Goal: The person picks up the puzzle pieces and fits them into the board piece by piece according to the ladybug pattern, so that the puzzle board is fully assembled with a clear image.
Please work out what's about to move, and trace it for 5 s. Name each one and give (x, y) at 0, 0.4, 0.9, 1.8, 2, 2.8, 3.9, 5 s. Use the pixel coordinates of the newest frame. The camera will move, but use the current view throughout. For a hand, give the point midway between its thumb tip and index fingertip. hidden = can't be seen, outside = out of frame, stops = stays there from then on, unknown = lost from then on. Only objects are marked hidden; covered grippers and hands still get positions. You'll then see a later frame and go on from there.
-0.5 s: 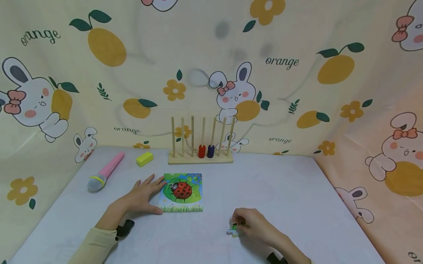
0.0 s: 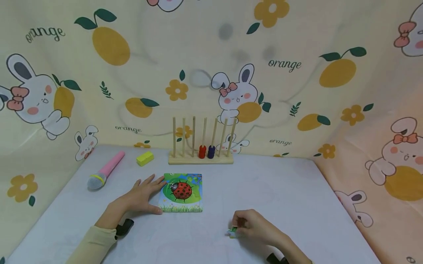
green and white puzzle piece: (233, 232) (221, 219) (186, 205) (175, 201) stops
right hand: (239, 230) (226, 217) (194, 200) (182, 199) (181, 200) (181, 202) stops

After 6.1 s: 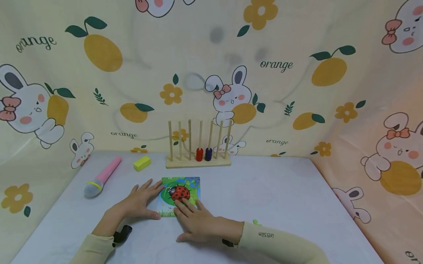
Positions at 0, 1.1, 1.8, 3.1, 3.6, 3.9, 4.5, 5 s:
light green puzzle piece: (256, 222) (256, 222) hidden (257, 230) (257, 230) (256, 230) (257, 230) (251, 230)

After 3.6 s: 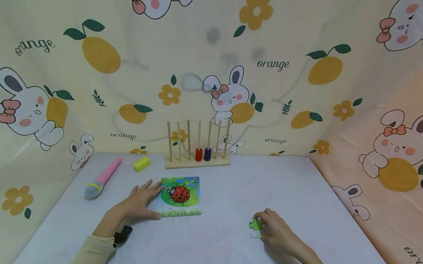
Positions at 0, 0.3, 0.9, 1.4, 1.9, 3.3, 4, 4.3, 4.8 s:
light green puzzle piece: (256, 229) (256, 228) (256, 229) (250, 228) (216, 206) (192, 205) (189, 206) stops
right hand: (261, 229) (260, 228) (261, 226) (254, 222) (219, 202) (195, 200) (193, 203) stops

